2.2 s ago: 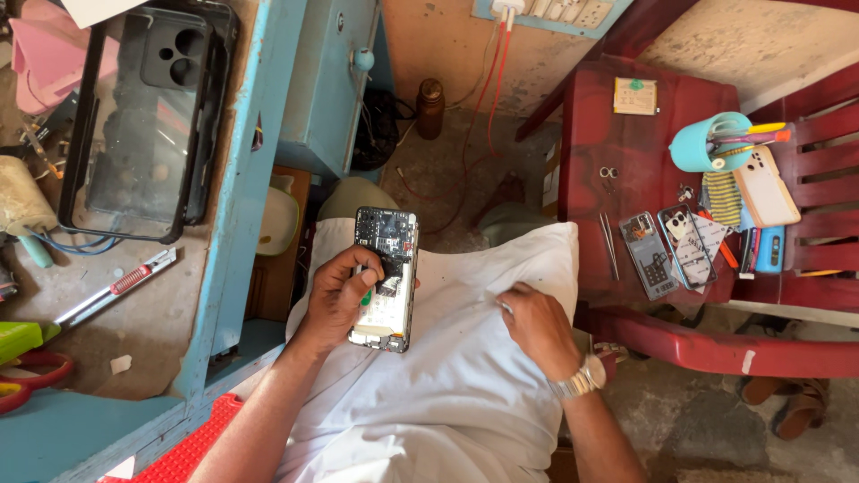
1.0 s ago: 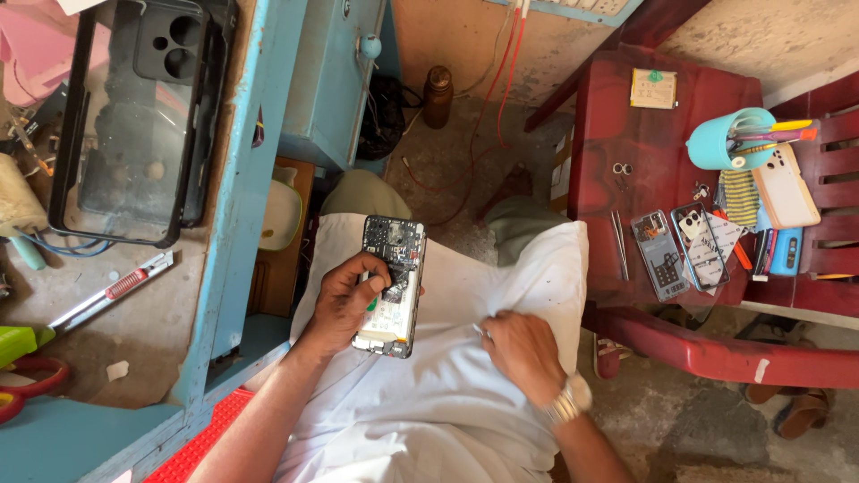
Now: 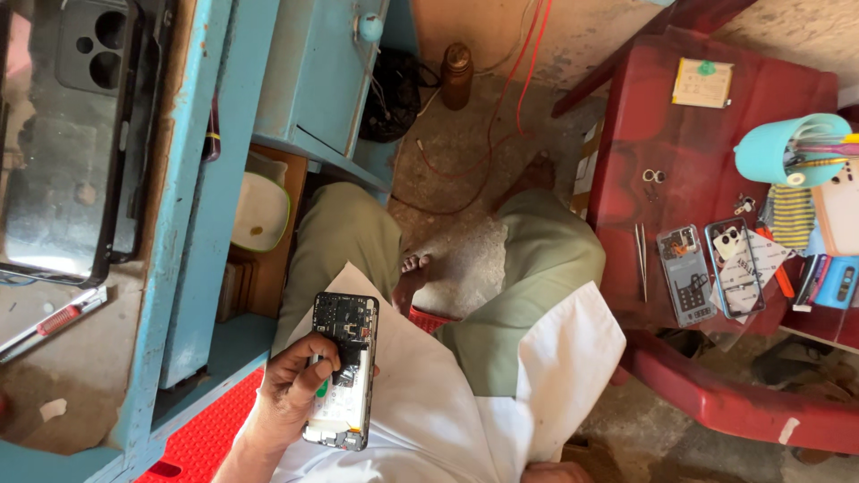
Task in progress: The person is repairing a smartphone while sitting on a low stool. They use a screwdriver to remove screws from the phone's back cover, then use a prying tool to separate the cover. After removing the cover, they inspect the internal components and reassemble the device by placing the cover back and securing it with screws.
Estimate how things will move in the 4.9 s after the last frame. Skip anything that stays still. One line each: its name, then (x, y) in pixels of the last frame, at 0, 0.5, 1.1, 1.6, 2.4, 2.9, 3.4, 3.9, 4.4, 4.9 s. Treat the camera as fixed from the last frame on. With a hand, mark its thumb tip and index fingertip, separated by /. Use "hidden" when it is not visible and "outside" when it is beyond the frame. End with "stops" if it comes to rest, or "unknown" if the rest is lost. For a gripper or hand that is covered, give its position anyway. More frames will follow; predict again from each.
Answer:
opened smartphone: (342, 370) (335, 365) (333, 379) (341, 389) (358, 384) (366, 389) (378, 383) (431, 379) (454, 397) (451, 393)
small grey screwdriver: (543, 475) (606, 451) outside outside outside outside outside outside (513, 468) (500, 454)
left hand: (330, 365)/(335, 367) (322, 361)/(328, 362) (320, 377)/(328, 375) (327, 387)/(335, 383) (347, 380)/(353, 378) (354, 384)/(360, 385) (366, 375)/(372, 372) (429, 369)/(437, 367) (455, 380)/(465, 380) (453, 382)/(466, 380)
right hand: (529, 476)/outside (569, 436)/(575, 418) (622, 475)/(624, 452) outside/(628, 476) outside/(569, 482) outside outside outside/(594, 466) (500, 462)/(518, 446) (485, 449)/(498, 432)

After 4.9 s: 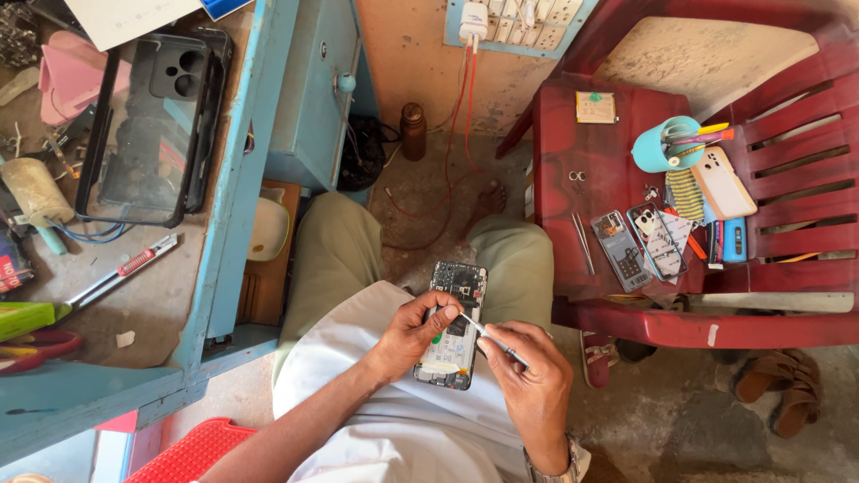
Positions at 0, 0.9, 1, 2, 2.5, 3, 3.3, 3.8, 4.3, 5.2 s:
opened smartphone: (451, 325) (446, 319) (447, 317) (392, 294) (381, 301) (394, 311) (401, 318) (393, 331) (370, 311) (389, 289)
small grey screwdriver: (497, 343) (507, 337) (506, 335) (544, 336) (575, 355) (580, 388) (563, 388) (574, 403) (531, 441) hidden
left hand: (451, 312)/(461, 314) (449, 312)/(458, 306) (450, 316)/(458, 311) (391, 292)/(399, 288) (376, 296)/(386, 292) (387, 302)/(400, 298) (394, 307)/(407, 302) (388, 321)/(400, 314) (371, 312)/(379, 299) (375, 290)/(390, 288)
right hand: (484, 344)/(491, 326) (497, 333)/(509, 321) (497, 331)/(508, 318) (533, 328)/(545, 317) (594, 349)/(565, 340) (586, 387)/(568, 366) (553, 390)/(551, 377) (549, 398)/(544, 388) (512, 437)/(512, 426) unknown

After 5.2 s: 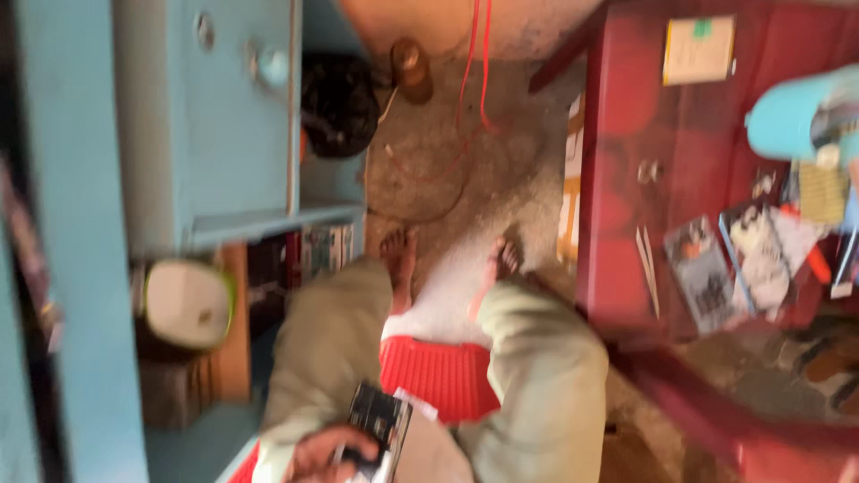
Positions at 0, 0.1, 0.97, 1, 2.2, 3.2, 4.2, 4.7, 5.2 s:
opened smartphone: (372, 443) (367, 461) outside outside hidden (428, 460) outside (486, 462) (484, 435)
small grey screwdriver: hidden hidden outside outside (471, 308) (530, 444) outside (561, 476) (562, 452)
left hand: (351, 453)/(374, 435) (349, 467)/(374, 448) outside outside (410, 258)/(409, 252) (428, 450)/(425, 394) outside (485, 463)/(468, 404) (491, 429)/(503, 406)

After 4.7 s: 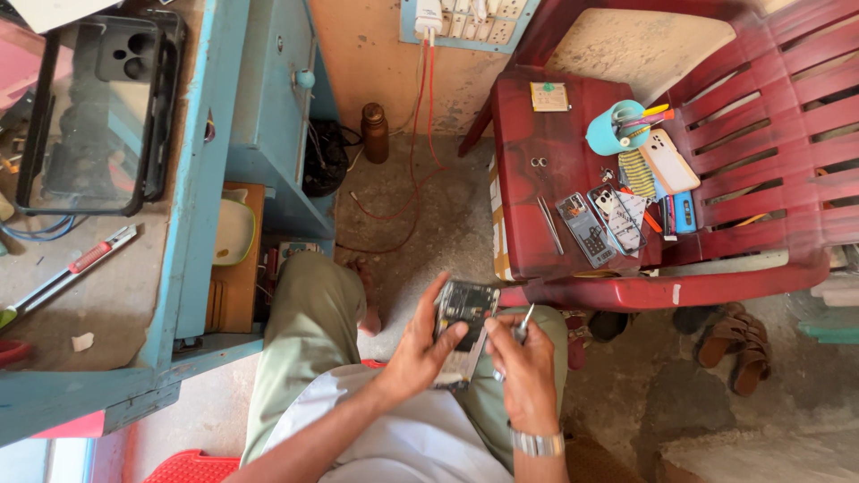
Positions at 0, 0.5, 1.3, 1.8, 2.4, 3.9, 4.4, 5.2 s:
opened smartphone: (460, 334) (456, 325) (450, 316) (450, 317) (450, 316) (443, 312) stops
small grey screwdriver: (518, 335) (512, 320) (494, 314) (491, 318) (488, 318) (478, 305) (482, 304) (475, 302)
left hand: (460, 327)/(443, 282) (462, 314)/(468, 301) (456, 302)/(470, 286) (456, 305)/(469, 289) (458, 312)/(470, 291) (454, 311)/(465, 292) (451, 307)/(463, 287) (451, 304)/(463, 285)
right hand: (491, 323)/(494, 323) (487, 315)/(488, 309) (496, 330)/(510, 303) (489, 326)/(498, 310) (488, 319)/(500, 311) (478, 315)/(490, 307) (477, 311)/(485, 307) (475, 305)/(482, 302)

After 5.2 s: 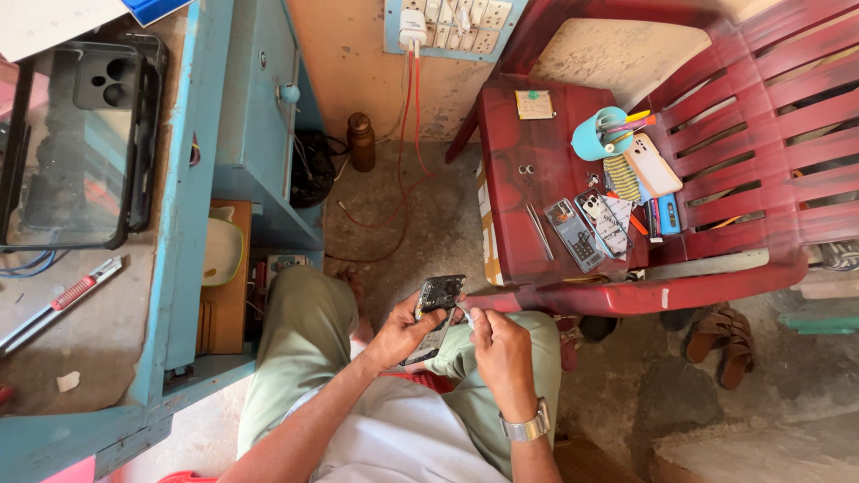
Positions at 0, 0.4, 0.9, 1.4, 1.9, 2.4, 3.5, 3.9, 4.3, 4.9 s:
small grey screwdriver: (467, 315) (471, 316) (470, 314) (514, 272) (547, 222) (579, 174) stops
blue-grey phone rim frame: (603, 223) (603, 223) (603, 223) (603, 223) (603, 223) (609, 232) (508, 248) (433, 327) stops
left hand: (443, 313)/(455, 294) (443, 314)/(455, 293) (442, 314)/(454, 294) (432, 305)/(439, 286) (427, 306)/(443, 296) (428, 308)/(439, 292) (409, 264)/(451, 278) (399, 264)/(447, 275) (423, 286)/(438, 282) (405, 276)/(445, 290)
right hand: (467, 315)/(474, 311) (469, 313)/(474, 316) (467, 311)/(474, 310) (507, 283)/(507, 270) (539, 185)/(557, 171) (566, 195)/(576, 194) (510, 305)/(497, 291) (458, 367)/(450, 357) (464, 354)/(447, 343) (446, 342)/(438, 332)

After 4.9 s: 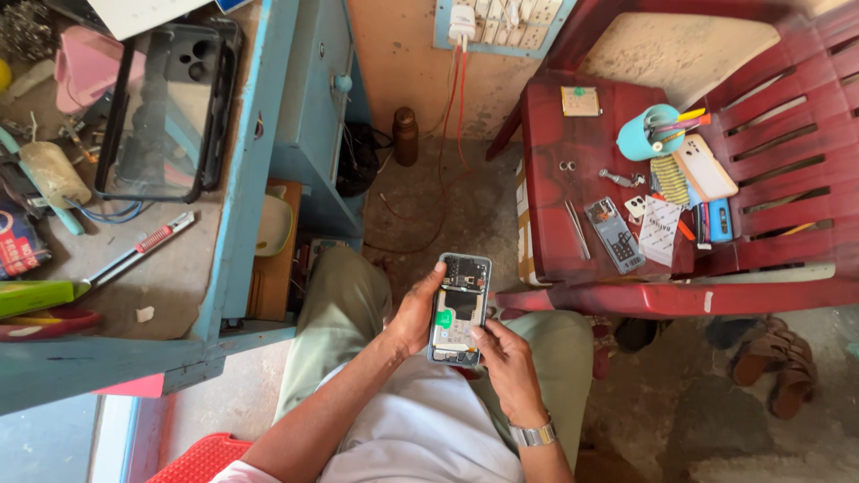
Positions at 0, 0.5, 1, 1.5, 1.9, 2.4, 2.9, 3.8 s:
opened smartphone: (460, 310) (466, 330) (467, 339) (468, 350) (468, 336) (470, 309) (481, 298) (486, 293)
blue-grey phone rim frame: (460, 310) (466, 330) (468, 338) (471, 349) (471, 335) (475, 308) (487, 298) (492, 293)
left hand: (439, 263)/(477, 279) (453, 286)/(470, 293) (452, 303)/(468, 311) (455, 315)/(474, 318) (450, 285)/(469, 296) (446, 302)/(462, 308) (459, 350)/(471, 342) (461, 353)/(472, 349)
right hand: (475, 332)/(468, 322) (502, 300)/(492, 295) (502, 323)/(494, 316) (506, 332)/(500, 319) (500, 328)/(490, 323) (494, 343)/(480, 334) (498, 344)/(483, 340) (496, 350)/(485, 342)

